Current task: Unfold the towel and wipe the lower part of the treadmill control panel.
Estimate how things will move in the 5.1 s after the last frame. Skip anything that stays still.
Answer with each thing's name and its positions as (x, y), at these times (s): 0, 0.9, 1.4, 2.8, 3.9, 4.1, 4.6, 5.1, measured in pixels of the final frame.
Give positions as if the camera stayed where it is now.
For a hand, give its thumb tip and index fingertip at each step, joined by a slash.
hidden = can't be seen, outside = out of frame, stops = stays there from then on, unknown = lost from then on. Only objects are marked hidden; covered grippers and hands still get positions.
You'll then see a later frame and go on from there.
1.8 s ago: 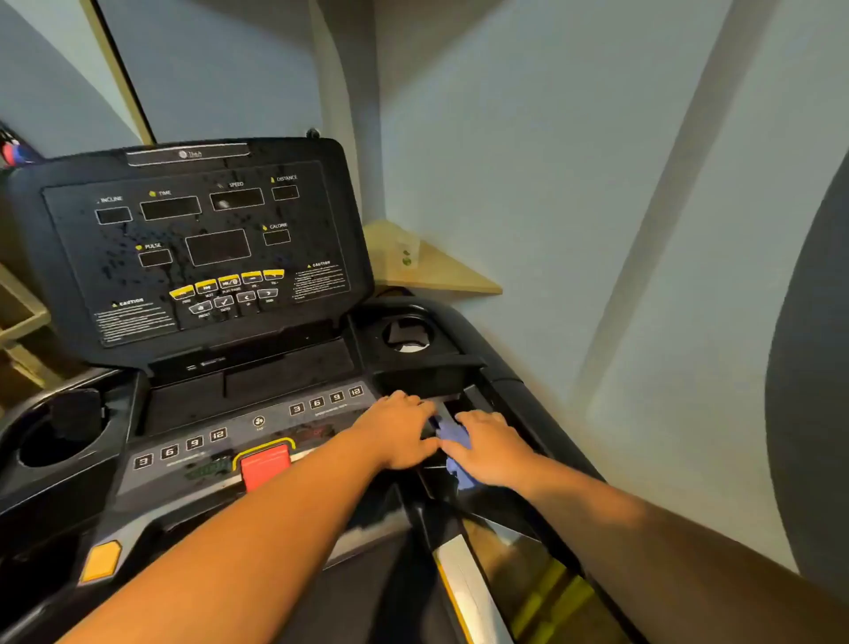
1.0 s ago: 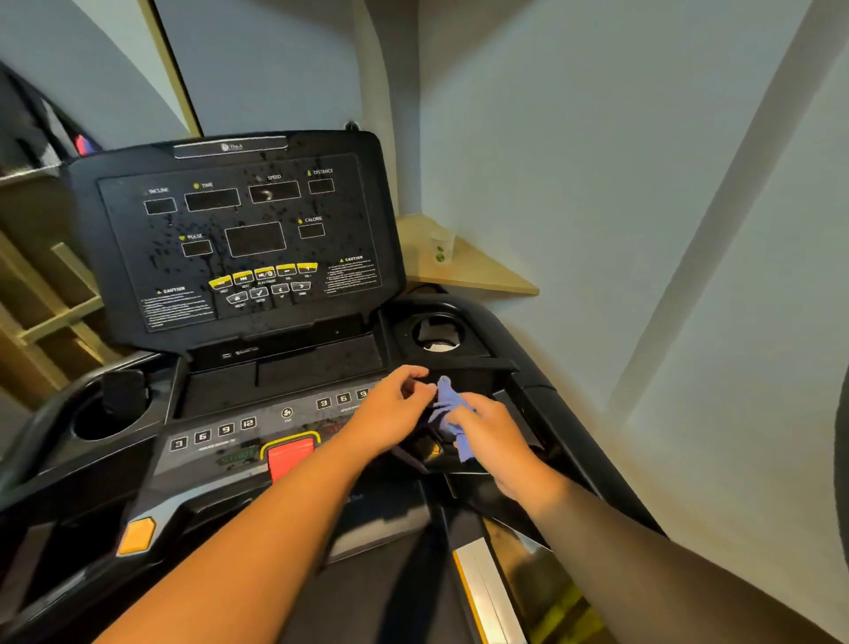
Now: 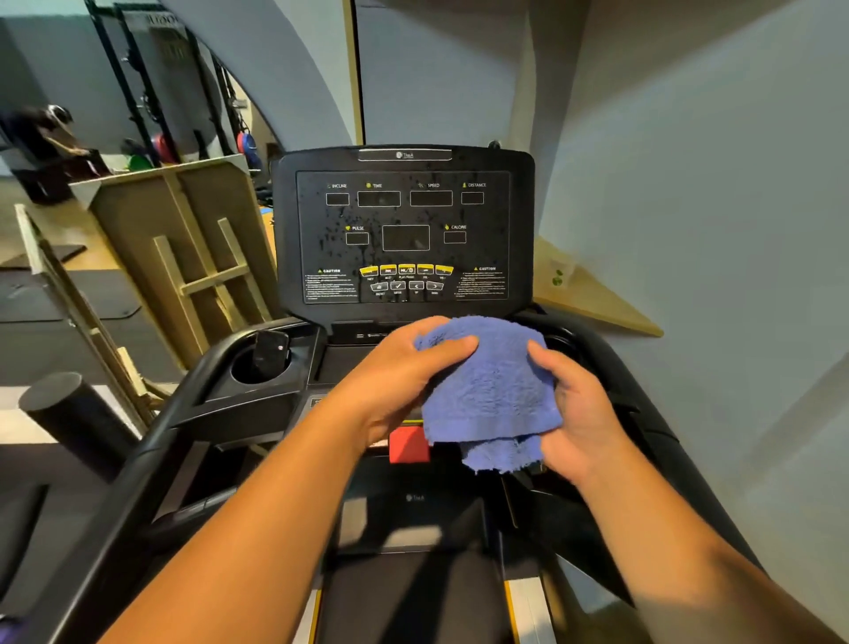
blue towel: (488, 390) (479, 438) (525, 417) (497, 408) (495, 414) (491, 436) (476, 429) (469, 428)
left hand: (471, 345)/(479, 345) (474, 375)/(467, 372) (294, 418)/(301, 417) (266, 436)/(279, 453) (270, 426)/(277, 459) stops
right hand: (515, 346)/(480, 351) (488, 419)/(459, 421) (518, 399)/(512, 403) (483, 445)/(496, 400) (462, 443)/(476, 399) (498, 484)/(480, 426) (480, 480)/(463, 424) (472, 478)/(456, 423)

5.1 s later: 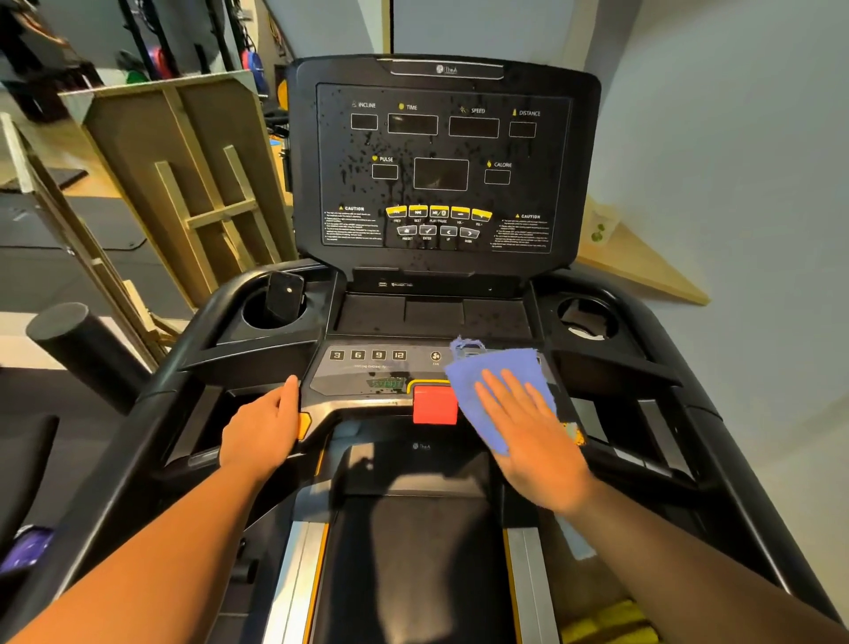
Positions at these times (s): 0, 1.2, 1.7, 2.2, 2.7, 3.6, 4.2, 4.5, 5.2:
blue towel: (500, 392) (505, 373) (508, 378) (547, 398) (557, 421) (537, 370) (457, 385) (430, 364) (427, 385)
right hand: (500, 444)/(486, 386) (492, 415)/(498, 358) (502, 433)/(501, 370) (532, 436)/(540, 395) (551, 462)/(560, 415) (502, 391)/(531, 356) (442, 429)/(446, 376) (416, 400)/(418, 349) (412, 433)/(415, 380)

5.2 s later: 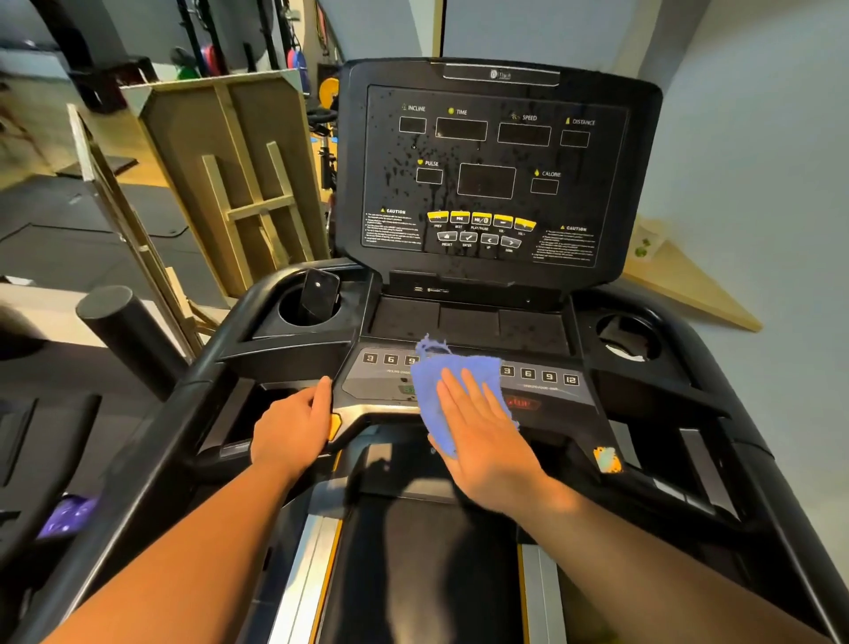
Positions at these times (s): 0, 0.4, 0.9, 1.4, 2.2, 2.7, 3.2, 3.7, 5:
blue towel: (459, 396) (441, 380) (424, 390) (415, 389) (388, 362) (388, 370) (387, 365) (375, 370) (396, 376)
right hand: (442, 443)/(447, 389) (419, 427)/(427, 369) (399, 435)/(409, 379) (382, 432)/(396, 378) (358, 393)/(368, 339) (351, 399)/(369, 342) (353, 390)/(369, 338) (345, 403)/(355, 348) (394, 418)/(384, 364)

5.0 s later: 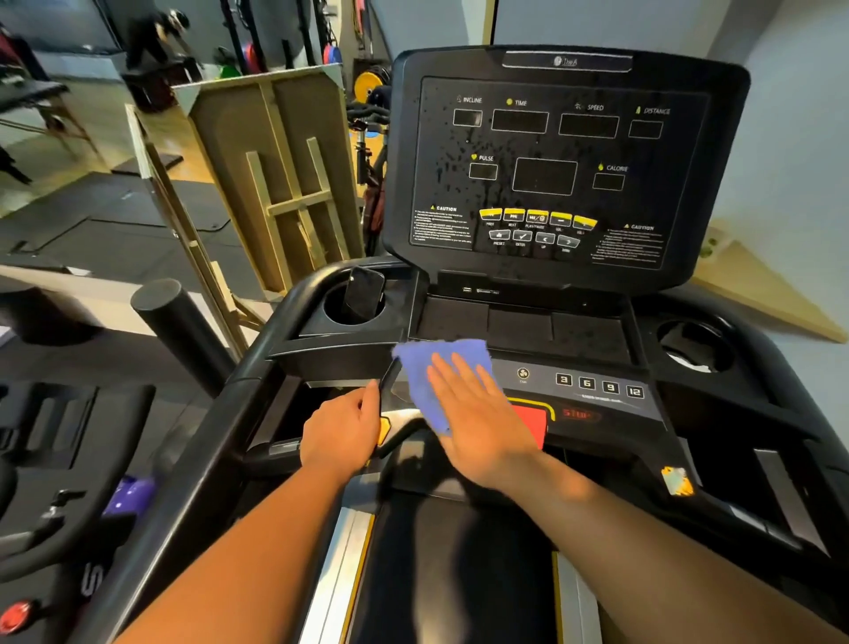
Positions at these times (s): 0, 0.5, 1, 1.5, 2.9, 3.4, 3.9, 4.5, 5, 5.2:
blue towel: (446, 380) (463, 388) (438, 414) (491, 398) (629, 402) (546, 403) (551, 411) (616, 421) (431, 380) (450, 386)
right hand: (443, 423)/(433, 367) (460, 440)/(453, 380) (435, 470)/(430, 404) (468, 450)/(475, 396) (566, 423)/(616, 392) (551, 446)/(546, 402) (548, 464)/(549, 399) (604, 465)/(611, 412) (404, 422)/(415, 367) (456, 429)/(444, 373)

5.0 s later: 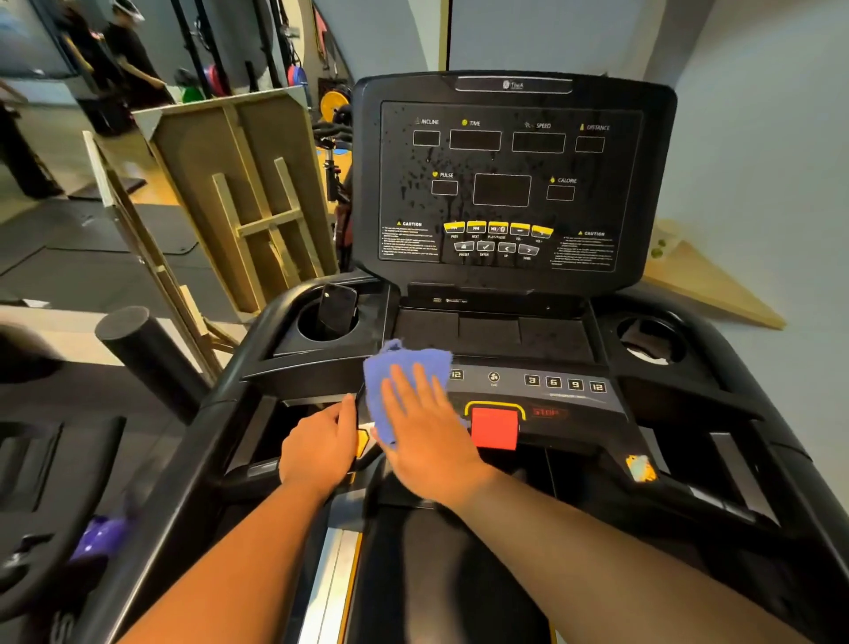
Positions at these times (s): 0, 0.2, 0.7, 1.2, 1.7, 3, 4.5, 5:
blue towel: (406, 390) (424, 394) (380, 388) (376, 397) (381, 403) (487, 374) (438, 414) (432, 397)
right hand: (382, 433)/(389, 379) (432, 436)/(418, 382) (370, 430)/(359, 374) (370, 438)/(354, 382) (373, 444)/(355, 387) (449, 410)/(468, 360) (446, 462)/(424, 410) (431, 438)/(418, 379)

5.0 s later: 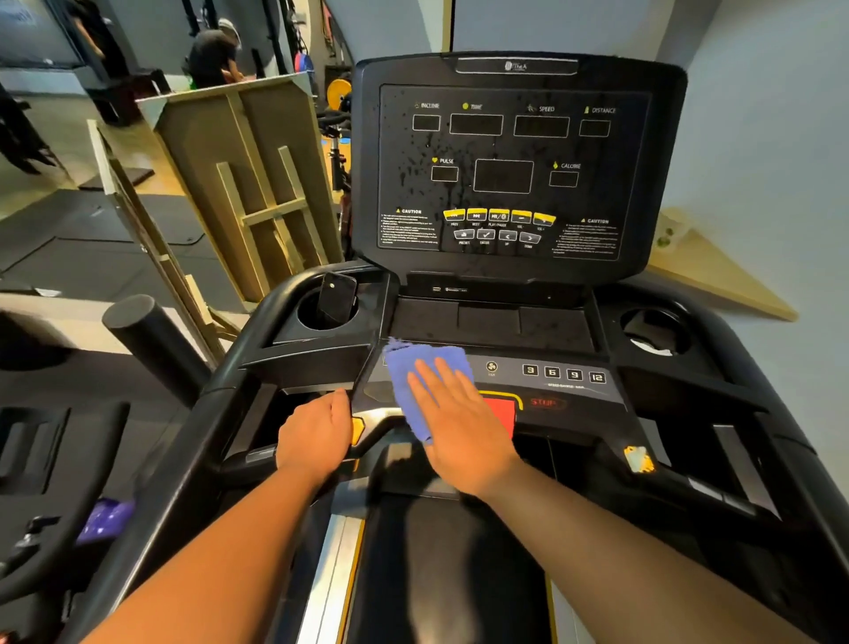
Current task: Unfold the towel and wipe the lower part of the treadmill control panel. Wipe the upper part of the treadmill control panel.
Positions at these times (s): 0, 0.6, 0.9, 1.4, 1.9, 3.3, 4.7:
blue towel: (428, 386) (606, 388) (432, 373) (509, 356) (422, 391) (576, 373) hidden
left hand: (334, 389)/(343, 422) (330, 396)/(340, 424) (330, 397)/(337, 422) (332, 391)/(342, 424) (332, 390)/(343, 424) (329, 391)/(339, 428) (385, 294)/(386, 304)
right hand: (427, 427)/(414, 368) (555, 421)/(589, 375) (411, 412)/(407, 359) (471, 381)/(489, 330) (436, 436)/(410, 386) (538, 401)/(556, 361) unknown

